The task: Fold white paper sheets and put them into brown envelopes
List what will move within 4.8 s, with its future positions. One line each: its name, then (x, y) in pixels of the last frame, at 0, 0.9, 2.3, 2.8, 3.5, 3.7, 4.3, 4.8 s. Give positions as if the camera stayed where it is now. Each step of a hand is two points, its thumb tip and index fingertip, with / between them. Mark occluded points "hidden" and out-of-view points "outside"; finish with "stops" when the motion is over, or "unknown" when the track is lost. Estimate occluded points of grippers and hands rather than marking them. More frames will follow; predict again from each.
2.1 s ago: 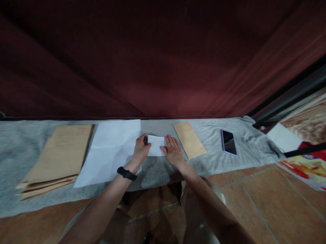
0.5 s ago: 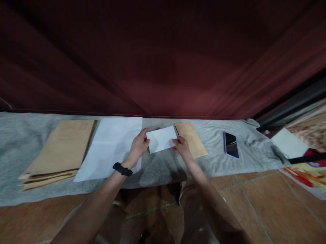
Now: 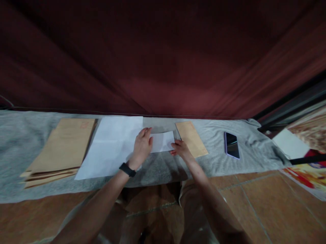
folded white paper: (161, 142) (162, 143) (158, 136) (165, 144) stops
left hand: (152, 138)/(152, 129) (169, 163)/(159, 147) (155, 137)/(158, 132) (152, 144)/(155, 134) (159, 154)/(166, 145) (160, 154)/(168, 144) (165, 151)/(160, 140) (165, 151)/(159, 139)
right hand: (169, 144)/(171, 146) (174, 147)/(173, 148) (168, 141)/(166, 139) (174, 142)/(174, 143) (174, 144)/(174, 139) (174, 144)/(174, 137) (174, 144)/(174, 136) (175, 143)/(174, 134)

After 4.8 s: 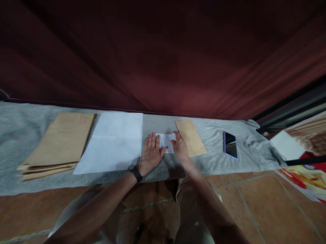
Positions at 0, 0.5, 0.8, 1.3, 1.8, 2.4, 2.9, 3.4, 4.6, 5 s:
left hand: (165, 148)/(158, 137) (156, 147)/(157, 136) (157, 146)/(157, 135) (158, 147)/(154, 137) (156, 149)/(152, 138) (154, 150)/(151, 139) (154, 150)/(153, 140) (151, 142)/(150, 131) (149, 134)/(147, 136) (155, 141)/(154, 141)
right hand: (174, 141)/(174, 132) (157, 145)/(158, 136) (160, 145)/(161, 137) (162, 146)/(166, 136) (164, 146)/(170, 136) (165, 146)/(171, 137) (165, 146)/(171, 137) (164, 146)/(171, 137) (168, 140)/(168, 140) (171, 137)/(171, 136)

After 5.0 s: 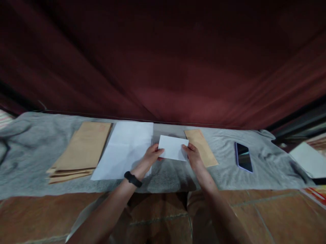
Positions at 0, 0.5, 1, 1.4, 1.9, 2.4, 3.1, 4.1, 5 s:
folded white paper: (173, 148) (167, 148) (168, 150) (167, 151) (168, 149) (175, 150) (179, 147) stops
brown envelope: (86, 146) (86, 146) (82, 146) (80, 146) (47, 127) (150, 142) (155, 144) (153, 157) (156, 157)
left hand: (166, 150)/(165, 149) (153, 144)/(152, 144) (103, 146)/(86, 144) (93, 149)/(65, 146) (56, 138)/(42, 139) (156, 151)/(151, 151) (157, 153)/(152, 151) (163, 176)/(164, 146) (163, 170)/(167, 146)
right hand: (182, 146)/(181, 145) (178, 149)/(179, 147) (179, 150)/(179, 147) (178, 151)/(178, 148) (179, 149)/(180, 148) (183, 148)/(186, 139) (173, 153)/(172, 149) (170, 156)/(167, 152) (171, 156)/(172, 156)

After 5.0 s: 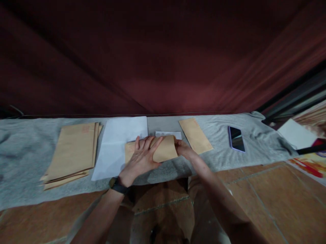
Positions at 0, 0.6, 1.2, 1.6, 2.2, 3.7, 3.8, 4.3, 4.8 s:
brown envelope: (151, 150) (145, 147) (142, 147) (139, 146) (141, 146) (151, 147) stops
left hand: (160, 161)/(161, 138) (152, 157)/(153, 134) (151, 157)/(149, 133) (150, 155)/(147, 132) (151, 156)/(150, 132) (159, 158)/(161, 136) stops
right hand: (166, 147)/(167, 147) (176, 143)/(181, 137) (182, 136)/(182, 136) (186, 131)/(186, 132) (186, 135)/(187, 137) unknown

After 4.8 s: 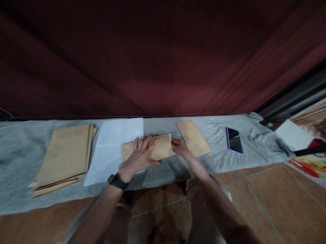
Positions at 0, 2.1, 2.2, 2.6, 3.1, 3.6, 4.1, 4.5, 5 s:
brown envelope: (148, 150) (150, 145) (152, 142) (161, 128) (162, 125) (152, 131) (156, 129) (167, 138) (165, 143)
left hand: (158, 162)/(158, 138) (157, 158)/(159, 137) (159, 157)/(160, 137) (159, 152)/(162, 138) (164, 152)/(161, 141) (165, 146)/(162, 145) (165, 148)/(162, 143) (164, 155)/(160, 149) (156, 156)/(155, 155)

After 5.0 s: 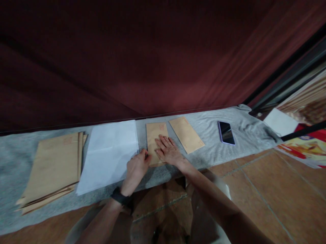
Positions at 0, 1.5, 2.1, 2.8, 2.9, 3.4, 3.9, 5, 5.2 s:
left hand: (150, 156)/(149, 155) (167, 156)/(167, 144) (165, 163)/(167, 152) (164, 164)/(167, 158) (163, 165)/(166, 159) (160, 169)/(164, 163) (156, 165)/(156, 159) (159, 159)/(154, 152) (160, 158)/(156, 152)
right hand: (156, 151)/(156, 140) (169, 144)/(165, 145) (170, 152)/(165, 152) (170, 163)/(163, 155) (167, 168)/(162, 157) (166, 171)/(164, 157) (168, 166)/(169, 153) (163, 161)/(163, 150) (165, 156)/(165, 144)

